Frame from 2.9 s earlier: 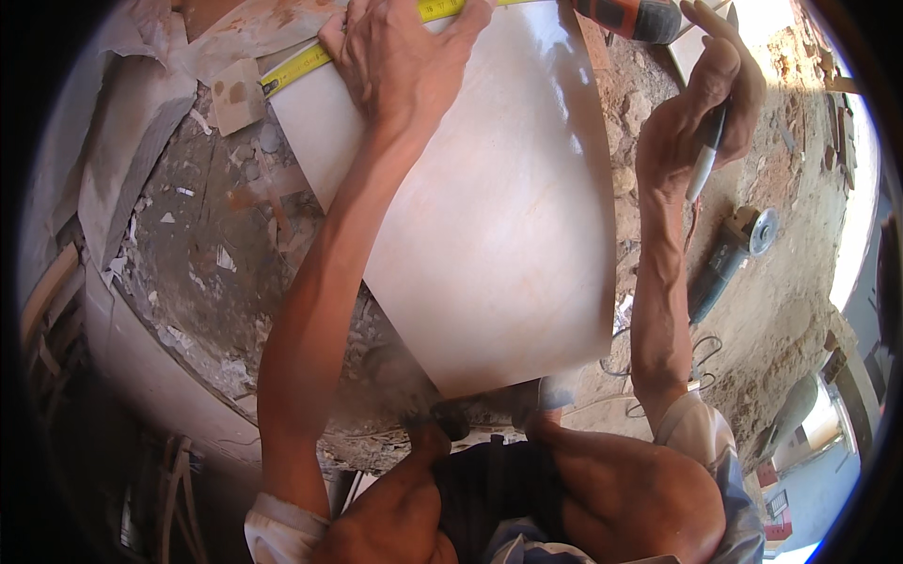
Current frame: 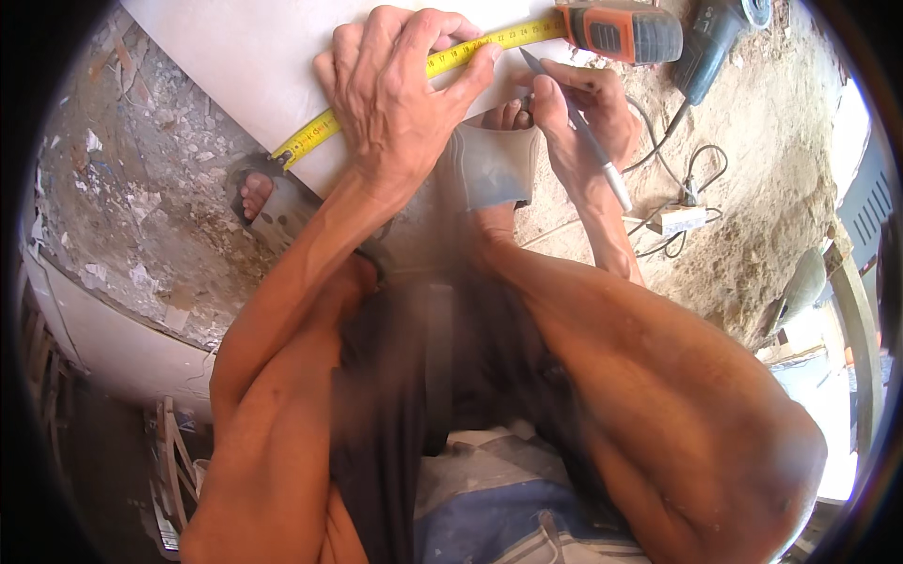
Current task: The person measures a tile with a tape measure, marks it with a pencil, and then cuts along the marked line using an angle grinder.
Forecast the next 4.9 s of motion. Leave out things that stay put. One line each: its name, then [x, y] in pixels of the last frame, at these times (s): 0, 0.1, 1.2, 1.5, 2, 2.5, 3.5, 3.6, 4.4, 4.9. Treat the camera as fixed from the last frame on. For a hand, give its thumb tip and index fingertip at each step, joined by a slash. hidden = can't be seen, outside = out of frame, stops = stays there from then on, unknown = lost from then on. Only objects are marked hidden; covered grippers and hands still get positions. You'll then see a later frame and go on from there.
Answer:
orange and black tape measure: [621, 32] [618, 34] [621, 34] [621, 34] [620, 34] [619, 34] [607, 40] [612, 35] outside hidden
black marking pen with white cap: [576, 124] [580, 125] [577, 116] [576, 116] [576, 116] [575, 115] [680, 118] [671, 88] [744, 12] hidden
right hand: [527, 87]/[543, 70] [536, 82]/[547, 78] [534, 71]/[540, 80] [533, 71]/[539, 80] [532, 70]/[541, 80] [530, 72]/[538, 81] [628, 65]/[668, 37] [597, 49]/[654, 13] outside unknown

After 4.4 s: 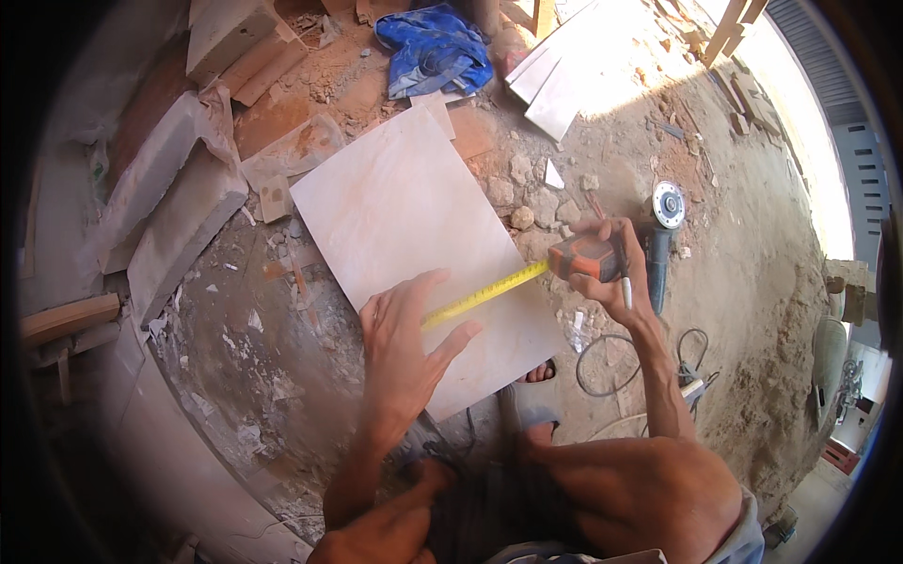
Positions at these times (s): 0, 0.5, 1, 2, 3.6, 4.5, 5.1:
orange and black tape measure: [584, 258] [611, 189] [626, 143] stops
black marking pen with white cap: [624, 271] [632, 143] [566, 113] [653, 155] [581, 385] [594, 359] [593, 359]
large pale marbled tile: [419, 247] [419, 247] [414, 258] [417, 340] stops
narrow pale tile strip: [578, 78] [578, 78] [568, 72] [626, 66] [444, 281] [478, 291] [461, 279]
left hand: [465, 326]/[435, 276] [362, 302]/[351, 284] [350, 309]/[361, 307] [323, 271]/[308, 260] [330, 173]/[333, 170] unknown
right hand: [572, 276]/[603, 240] [604, 131]/[628, 123] [542, 103]/[579, 102] [624, 137]/[646, 145] [568, 383]/[575, 382] [571, 352]/[583, 349] [572, 355]/[581, 350]

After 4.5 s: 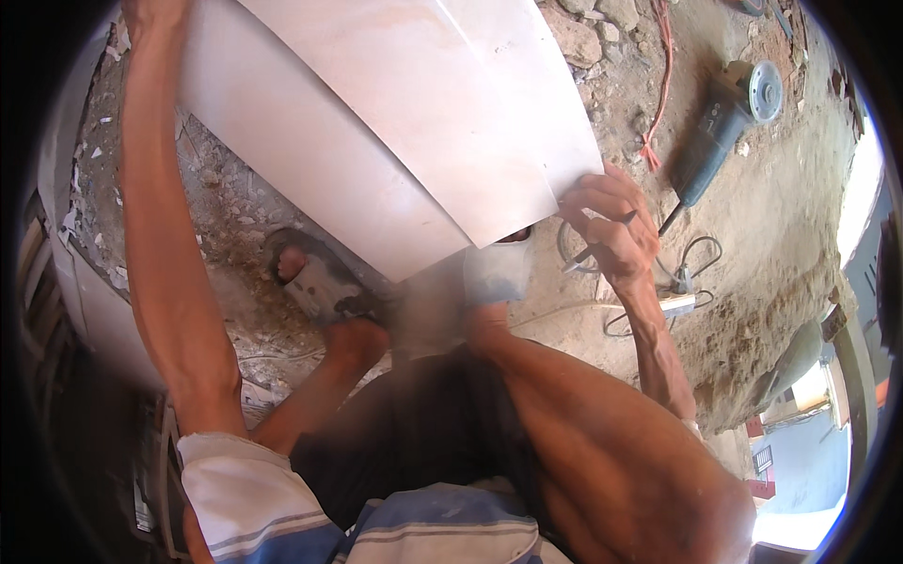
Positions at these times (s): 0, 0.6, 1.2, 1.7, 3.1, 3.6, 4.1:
narrow pale tile strip: [416, 92] [389, 51] outside outside [418, 75] [413, 78] [383, 17]

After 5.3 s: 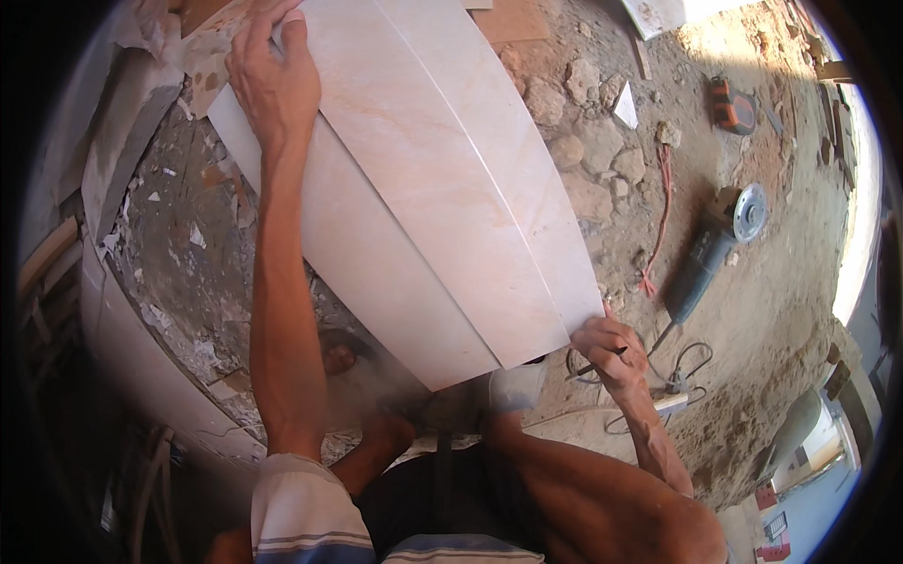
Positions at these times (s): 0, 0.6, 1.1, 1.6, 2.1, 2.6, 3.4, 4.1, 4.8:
black marking pen with white cap: [597, 364] [613, 383] [583, 102] [553, 69] [524, 41] [496, 17] [594, 274] [635, 305] [557, 140]
narrow pale tile strip: [430, 176] [449, 210] [447, 203] [413, 145] [421, 148] [426, 159] [467, 231] [453, 224] [414, 146]
left hand: [309, 10]/outside [320, 2]/outside [463, 249]/[447, 149] [470, 280]/[449, 167] [471, 279]/[450, 166] [473, 276]/[451, 167] [462, 253]/[453, 157] [463, 260]/[445, 165] [475, 273]/[451, 163]
right hand: [582, 357]/[586, 352] [572, 378]/[594, 345] [522, 74]/[521, 72] outside outside [438, 10]/[452, 21] [553, 262]/[556, 249] [603, 292]/[603, 281] outside

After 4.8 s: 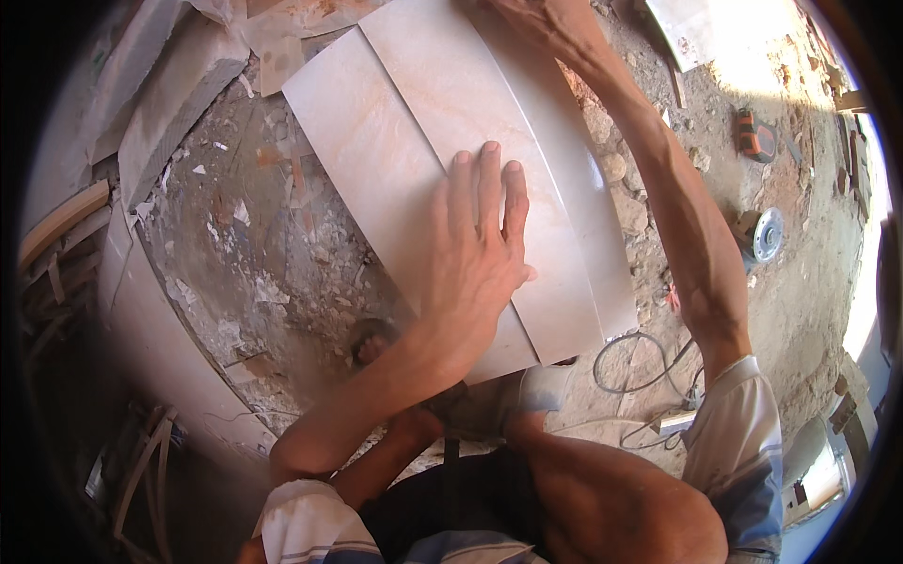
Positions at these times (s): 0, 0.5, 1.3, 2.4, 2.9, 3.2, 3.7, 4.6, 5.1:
black marking pen with white cap: [615, 154] [539, 36] [630, 362] [590, 391] [680, 323] [720, 210] [671, 245] [484, 351] [458, 369]
narrow pale tile strip: [483, 148] [489, 151] [509, 209] [506, 228] [648, 108] [748, 69] [743, 51] [739, 66] [739, 66]
left hand: [524, 272]/[519, 166] [521, 269]/[514, 166] [406, 12]/outside [419, 117]/[397, 128] [589, 40]/[557, 47] [700, 50]/outside [186, 342]/[187, 292] [469, 318]/[496, 290] [320, 256]/[350, 243]
right hand: outside [507, 30]/[506, 31] [605, 346]/[627, 341] [557, 384]/[594, 367] [604, 336]/[691, 308] [673, 181]/[726, 189] [690, 107]/[730, 128] [455, 373]/[496, 395] [440, 364]/[457, 357]

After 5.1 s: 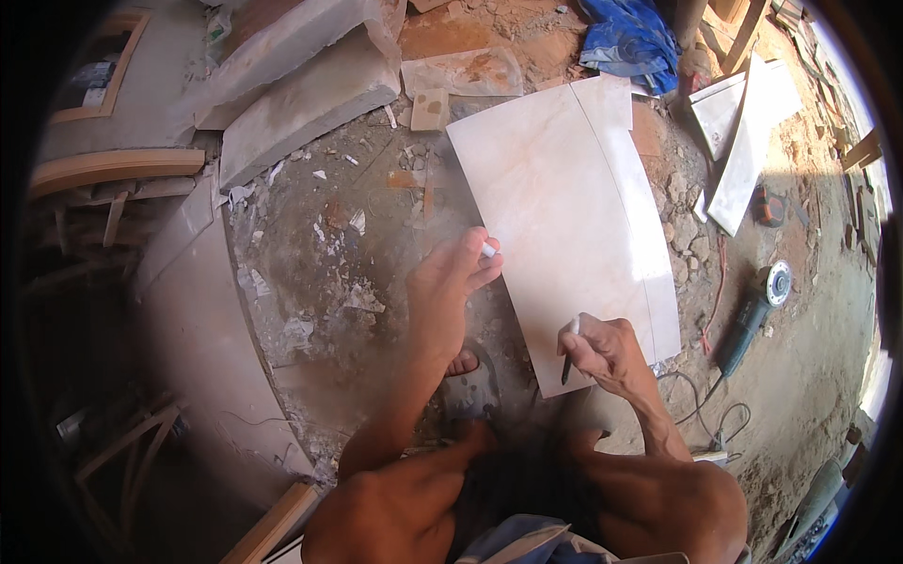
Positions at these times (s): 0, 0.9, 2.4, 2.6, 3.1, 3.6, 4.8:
orange and black tape measure: [768, 207] [768, 207] [768, 207] [768, 207] [768, 207] [768, 207] [788, 117]
black marking pen with white cap: [570, 350] [541, 271] [788, 147] [764, 144] [755, 121] [743, 96] [739, 105]
narrow pale tile strip: [749, 148] [749, 148] [764, 155] [751, 146] [741, 131] stops
left hand: [491, 247]/[503, 248] [496, 256]/[500, 257] [443, 267]/[441, 257] [443, 273]/[442, 264] [448, 276]/[447, 269] [452, 268]/[451, 262] [447, 287]/[445, 281]
right hand: [563, 339]/[565, 346] [572, 291]/[569, 269] [761, 140]/[761, 150] [759, 152]/[758, 165] [764, 142]/[762, 157] [732, 89]/[730, 105] [767, 107]/[793, 116]

